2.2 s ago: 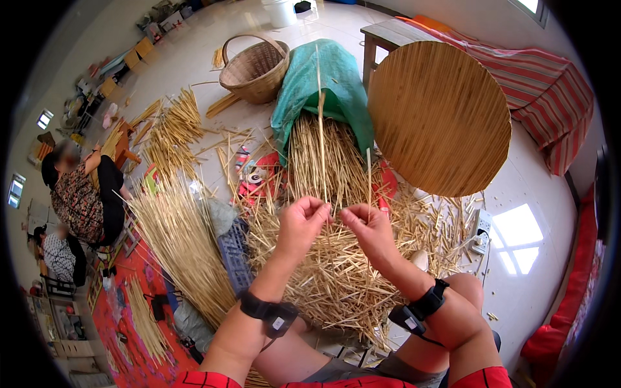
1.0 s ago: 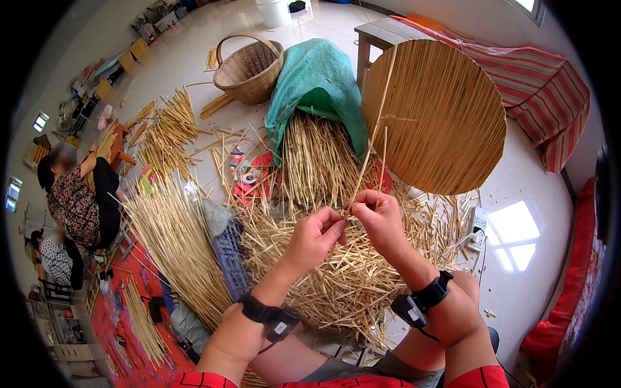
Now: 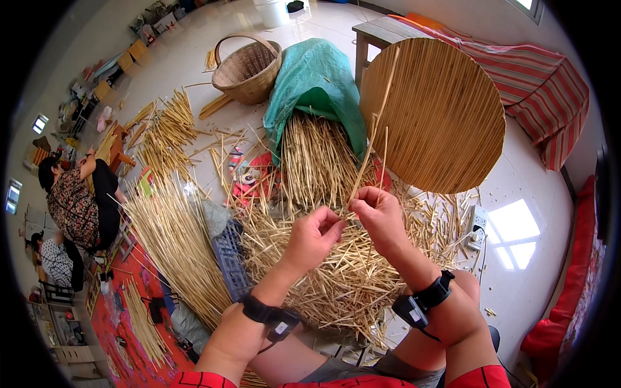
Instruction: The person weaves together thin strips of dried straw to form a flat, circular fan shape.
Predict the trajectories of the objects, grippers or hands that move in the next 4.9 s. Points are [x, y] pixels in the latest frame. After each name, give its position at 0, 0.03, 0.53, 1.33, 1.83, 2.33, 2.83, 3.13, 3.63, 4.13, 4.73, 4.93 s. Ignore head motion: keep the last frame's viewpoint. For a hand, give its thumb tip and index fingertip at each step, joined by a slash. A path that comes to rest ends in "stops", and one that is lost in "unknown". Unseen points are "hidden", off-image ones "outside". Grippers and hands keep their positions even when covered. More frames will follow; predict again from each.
long dried straw stalk: [375, 134] [376, 134] [378, 134] [375, 132] [371, 126] [358, 123] [358, 124] [299, 133] [280, 119] [360, 125] [247, 123] [264, 110]
short thin straw strip: [382, 175] [382, 175] [373, 181] [376, 179] [376, 178] [378, 178] [398, 171] [408, 172] [346, 183] [382, 176] [406, 208] [411, 217]
left hand: [344, 223]/[339, 227] [343, 223]/[338, 227] [339, 220]/[333, 222] [340, 222]/[340, 226] [340, 222]/[340, 227] [338, 220]/[345, 225] [339, 219]/[346, 226] [314, 201]/[324, 207] [299, 195]/[306, 198] [334, 215]/[335, 217] [272, 187]/[277, 189] [281, 190]/[285, 192]
right hand: [353, 200]/[352, 202] [353, 201]/[352, 204] [347, 210]/[346, 211] [347, 209]/[347, 211] [346, 210]/[345, 211] [346, 208]/[347, 210] [370, 183]/[369, 186] [384, 182]/[382, 185] [336, 224]/[339, 220] [346, 197]/[345, 195] [361, 236]/[362, 238] [363, 225]/[362, 226]

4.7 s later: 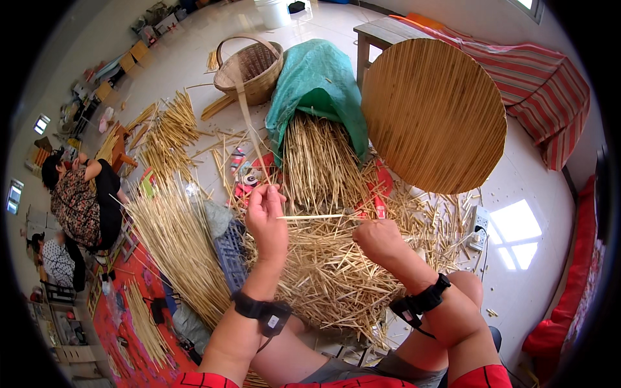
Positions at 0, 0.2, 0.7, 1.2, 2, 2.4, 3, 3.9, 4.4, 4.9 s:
long dried straw stalk: [248, 124] [265, 111] [404, 153] [373, 151] [354, 161] [357, 164] [356, 166] [317, 162] [306, 166] [314, 165]
short thin straw strip: [406, 209] [412, 217] [408, 165] [373, 180] [389, 178] [383, 178] [380, 178] [360, 190] [354, 193] [359, 193]
left hand: [273, 188]/[279, 190] [282, 190]/[286, 192] [349, 236]/[349, 232] [347, 224]/[346, 222] [344, 215]/[344, 218] [346, 219]/[343, 223] [345, 221]/[341, 224] [327, 205]/[328, 205] [328, 212]/[328, 211] [327, 212]/[328, 212]
right hand: [363, 237]/[363, 238] [364, 226]/[363, 226] [381, 171]/[370, 173] [349, 199]/[338, 202] [352, 202]/[350, 200] [350, 204]/[351, 207] [349, 205]/[350, 206] [331, 220]/[333, 222] stops

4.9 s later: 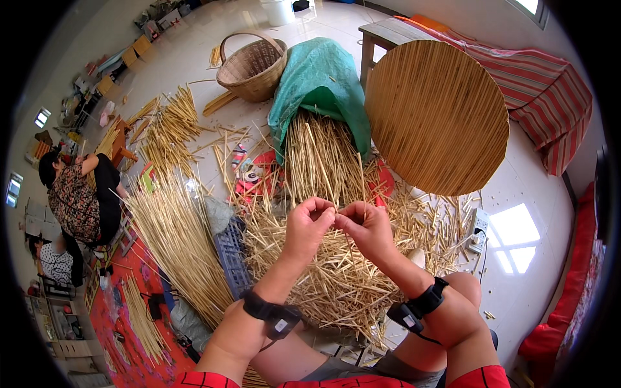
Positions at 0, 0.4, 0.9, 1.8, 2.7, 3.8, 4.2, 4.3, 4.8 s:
long dried straw stalk: [319, 163] [313, 167] [320, 162] [311, 165] stops
short thin straw strip: [364, 192] [347, 206] [366, 192] [354, 196] [363, 194] [361, 200] stops

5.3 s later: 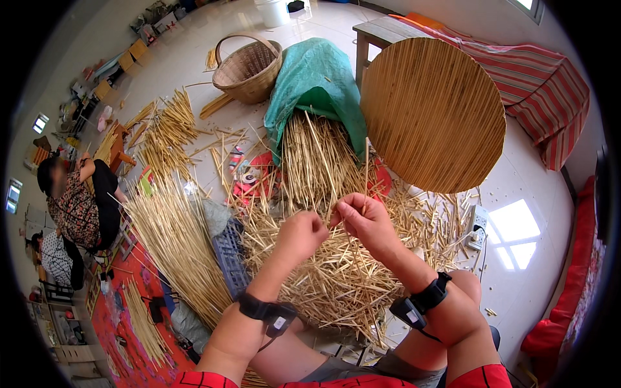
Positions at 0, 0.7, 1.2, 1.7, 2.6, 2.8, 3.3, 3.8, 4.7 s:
long dried straw stalk: [321, 155] [363, 152] [344, 151] [196, 195] [166, 278] hidden hidden hidden hidden
short thin straw strip: [366, 182] [377, 162] [364, 155] [218, 222] [171, 279] hidden hidden hidden hidden
left hand: [322, 232]/[318, 233] [359, 248]/[365, 236] [348, 221]/[353, 234] [193, 186]/[205, 185] [188, 292]/[185, 294] [194, 294]/[187, 294] [265, 216]/[267, 212] [262, 192]/[262, 187] [244, 190]/[245, 185]
right hand: [341, 203]/[336, 209] [364, 176]/[356, 177] [372, 166]/[363, 164] [361, 175]/[355, 174] [344, 199]/[340, 200] [342, 201]/[338, 202] [331, 255]/[334, 253] [362, 242]/[366, 240] [303, 178]/[305, 173]

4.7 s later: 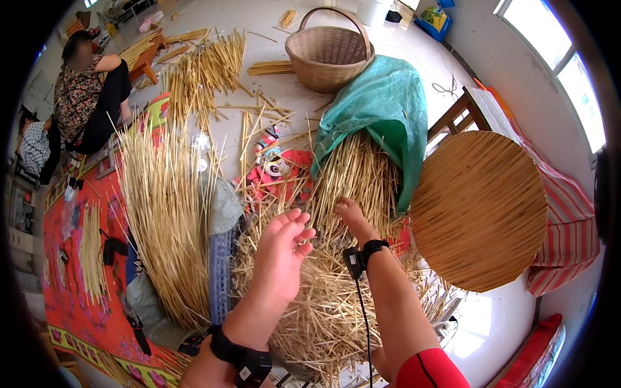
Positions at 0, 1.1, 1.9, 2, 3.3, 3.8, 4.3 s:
small bunch of unpeeled straw stalks: hidden [373, 172] [405, 269] [409, 273] [309, 224] [279, 218] [273, 220]
single unpeeled straw stalk: hidden hidden hidden hidden hidden [322, 209] [350, 182]
left hand: [298, 225]/[298, 213] [301, 226]/[302, 213] [349, 244]/[347, 236] [352, 247]/[349, 238] [320, 227]/[330, 228] [288, 210]/[297, 209] [285, 209]/[293, 207]
right hand: [337, 206]/[339, 199] [377, 186]/[374, 193] [419, 300]/[403, 304] [423, 309]/[407, 313] [327, 263]/[326, 261] [338, 246]/[344, 243] [327, 260]/[322, 261]

